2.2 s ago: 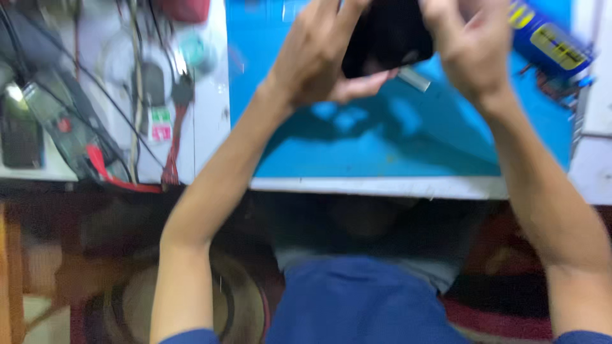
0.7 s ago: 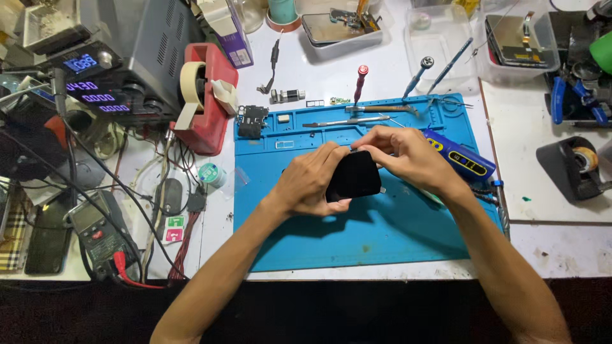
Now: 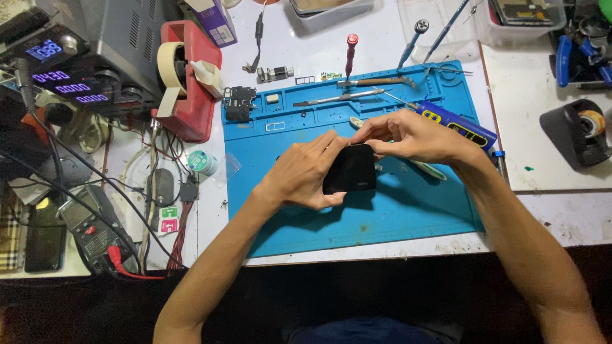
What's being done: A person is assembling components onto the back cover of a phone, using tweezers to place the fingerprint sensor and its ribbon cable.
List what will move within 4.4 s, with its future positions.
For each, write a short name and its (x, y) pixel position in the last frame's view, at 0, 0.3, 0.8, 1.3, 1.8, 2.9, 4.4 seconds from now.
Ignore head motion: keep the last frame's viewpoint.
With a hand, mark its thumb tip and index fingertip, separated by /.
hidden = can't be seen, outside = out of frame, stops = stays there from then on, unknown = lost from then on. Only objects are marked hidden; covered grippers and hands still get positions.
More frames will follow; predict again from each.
black phone back cover: (346, 169) (358, 185) (361, 190) stops
phone body with battery: (346, 172) (358, 187) (361, 193) stops
left hand: (342, 196)/(351, 146) (351, 212)/(361, 161) (355, 215)/(355, 171) (356, 213)/(356, 171) (355, 214)/(355, 170) (355, 214)/(355, 172) (352, 219)/(356, 168)
right hand: (363, 145)/(350, 150) (369, 161)/(361, 164) (372, 172)/(361, 169) (373, 170)/(361, 167) (371, 170)/(362, 169) (376, 170)/(360, 169) (369, 166)/(360, 169)

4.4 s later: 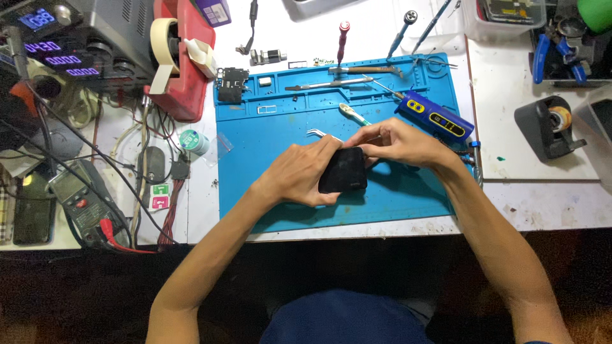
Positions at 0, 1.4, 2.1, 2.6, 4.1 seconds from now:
black phone back cover: (341, 171) (329, 166) (321, 168) (321, 168) (321, 134)
phone body with battery: (341, 174) (329, 169) (321, 172) stops
left hand: (336, 199)/(342, 152) (310, 191)/(311, 142) (294, 194)/(288, 153) (297, 194)/(289, 153) (299, 197)/(279, 141)
right hand: (354, 150)/(345, 152) (347, 188)/(337, 145) (335, 189)/(336, 149) (335, 185)/(335, 148) (344, 128)/(343, 109)

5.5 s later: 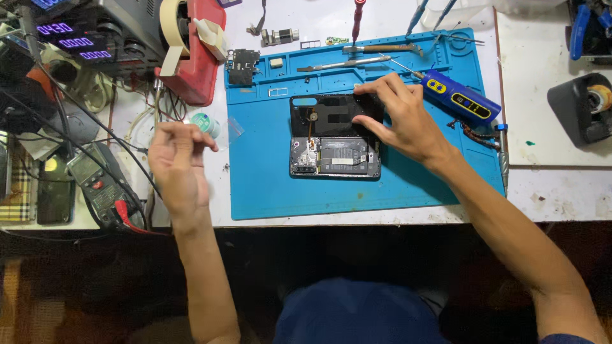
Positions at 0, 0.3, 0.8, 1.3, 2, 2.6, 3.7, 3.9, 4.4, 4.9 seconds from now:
black phone back cover: (337, 116) (338, 118) (336, 116) (334, 111) (334, 116) (335, 108) (344, 88) (336, 99) (327, 109) (328, 107)
left hand: (186, 124)/(192, 132) (261, 119)/(248, 149) (310, 107)/(313, 114) (305, 103)/(315, 111) (302, 101)/(315, 113) (302, 97)/(311, 108) (283, 83)/(316, 79) (325, 119)/(335, 99) (326, 114)/(328, 95) (327, 112)/(328, 93)
right hand: (355, 119)/(355, 93) (360, 113)/(357, 89) (359, 112)/(356, 91) (320, 144)/(318, 143) (309, 156)/(314, 152) (321, 135)/(320, 132) (367, 81)/(370, 90) (365, 97)/(372, 103) (368, 99)/(364, 106) (366, 99)/(365, 108)

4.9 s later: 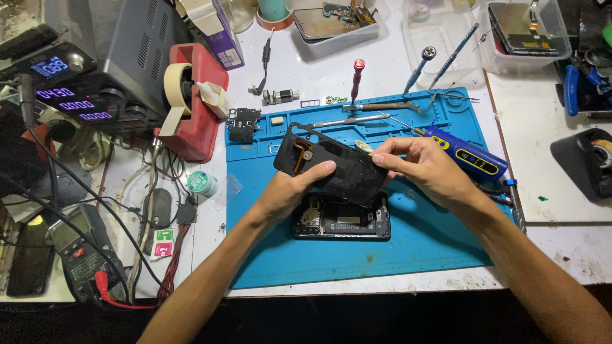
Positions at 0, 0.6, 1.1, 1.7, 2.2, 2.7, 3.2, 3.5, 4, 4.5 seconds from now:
black phone back cover: (333, 166) (339, 176) (348, 183) (347, 182) (350, 163) (348, 179) (351, 181) (345, 179) (342, 176) (350, 183)
left hand: (332, 172)/(331, 151) (343, 180)/(343, 160) (352, 187)/(348, 167) (343, 174)/(346, 158) (354, 148)/(349, 134) (348, 163)/(350, 153) (351, 171)/(354, 158) (344, 160)/(346, 150) (345, 160)/(345, 149) (359, 168)/(360, 158)
right hand: (373, 160)/(372, 168) (365, 166)/(371, 179) (355, 167)/(356, 174) (358, 166)/(354, 174) (370, 153)/(363, 154) (362, 161)/(362, 172) (360, 159)/(365, 178) (379, 141)/(365, 141) (381, 142)/(379, 163) (365, 162)/(363, 169)

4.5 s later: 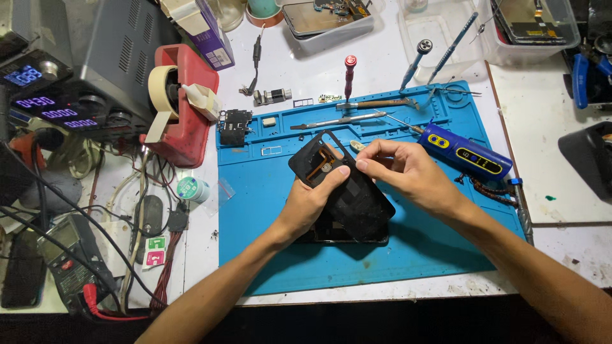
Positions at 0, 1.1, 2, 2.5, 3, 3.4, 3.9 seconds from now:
right hand: (356, 165)/(355, 172) (361, 173)/(359, 172) stops

